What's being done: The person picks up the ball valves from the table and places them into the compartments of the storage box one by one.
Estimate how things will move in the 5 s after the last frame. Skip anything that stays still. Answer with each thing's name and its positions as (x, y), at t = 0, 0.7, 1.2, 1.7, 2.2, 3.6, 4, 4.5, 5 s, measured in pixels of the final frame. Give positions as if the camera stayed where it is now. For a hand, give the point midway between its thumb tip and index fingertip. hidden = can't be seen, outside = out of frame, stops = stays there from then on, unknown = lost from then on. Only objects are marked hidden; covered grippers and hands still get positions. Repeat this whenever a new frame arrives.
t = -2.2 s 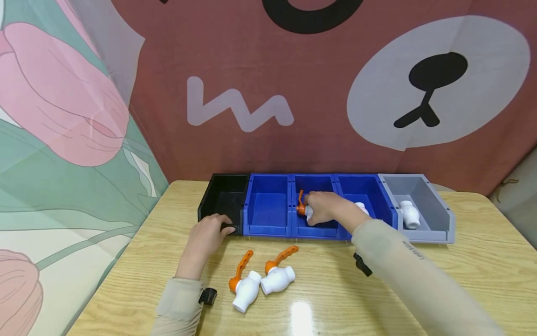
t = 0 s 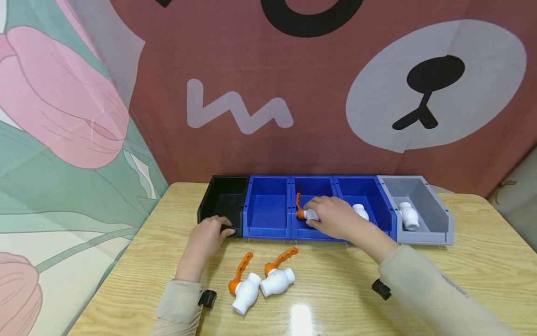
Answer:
right hand: (309, 218) (318, 229) (340, 226) (363, 217) (389, 210) (419, 219) (413, 226) (411, 231) (411, 235)

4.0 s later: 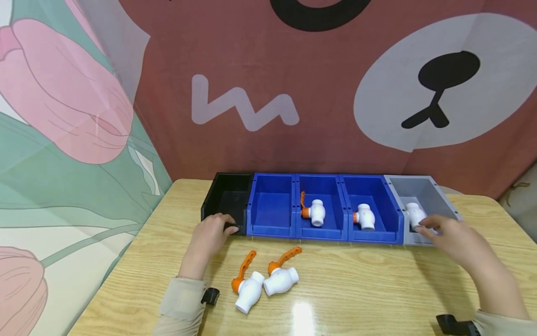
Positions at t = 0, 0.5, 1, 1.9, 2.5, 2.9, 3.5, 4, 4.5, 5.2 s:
left hand: (237, 228) (237, 228) (239, 224) (244, 223) (265, 238) (275, 245) (291, 273) (293, 291) (291, 291) (292, 287)

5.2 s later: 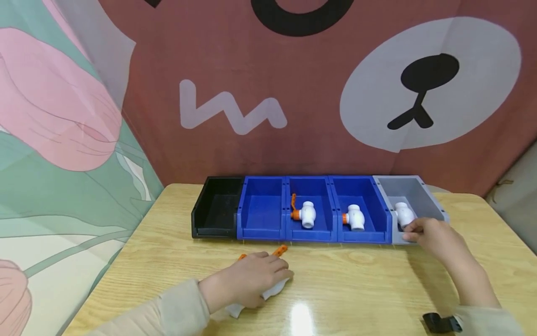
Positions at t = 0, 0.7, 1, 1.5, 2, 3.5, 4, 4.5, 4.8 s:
white ball valve with orange handle: (273, 286) (272, 289) (271, 286) (263, 262) (261, 240) (267, 210) stops
left hand: (282, 289) (280, 294) (279, 289) (272, 263) (270, 241) (274, 212) stops

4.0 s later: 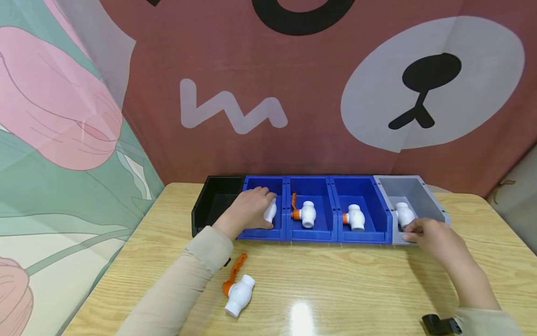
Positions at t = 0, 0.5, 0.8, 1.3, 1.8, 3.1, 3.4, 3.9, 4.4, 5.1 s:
left hand: (276, 213) (276, 212) (274, 213) (276, 214) (278, 213) (274, 209) (273, 207) (268, 221) (269, 246) (264, 286)

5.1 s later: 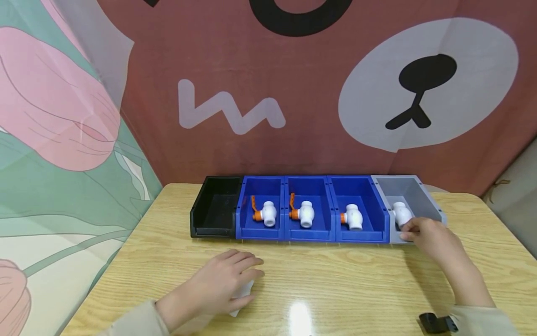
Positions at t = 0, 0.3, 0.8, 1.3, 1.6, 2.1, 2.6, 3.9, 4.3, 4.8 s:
white ball valve with orange handle: (240, 293) (240, 293) (237, 296) (237, 296) (237, 297) (235, 297) (234, 296) (223, 280) (219, 270) (217, 251)
left hand: (262, 286) (259, 293) (256, 298) (252, 305) (252, 304) (251, 305) (249, 304) (234, 287) (230, 276) (228, 256)

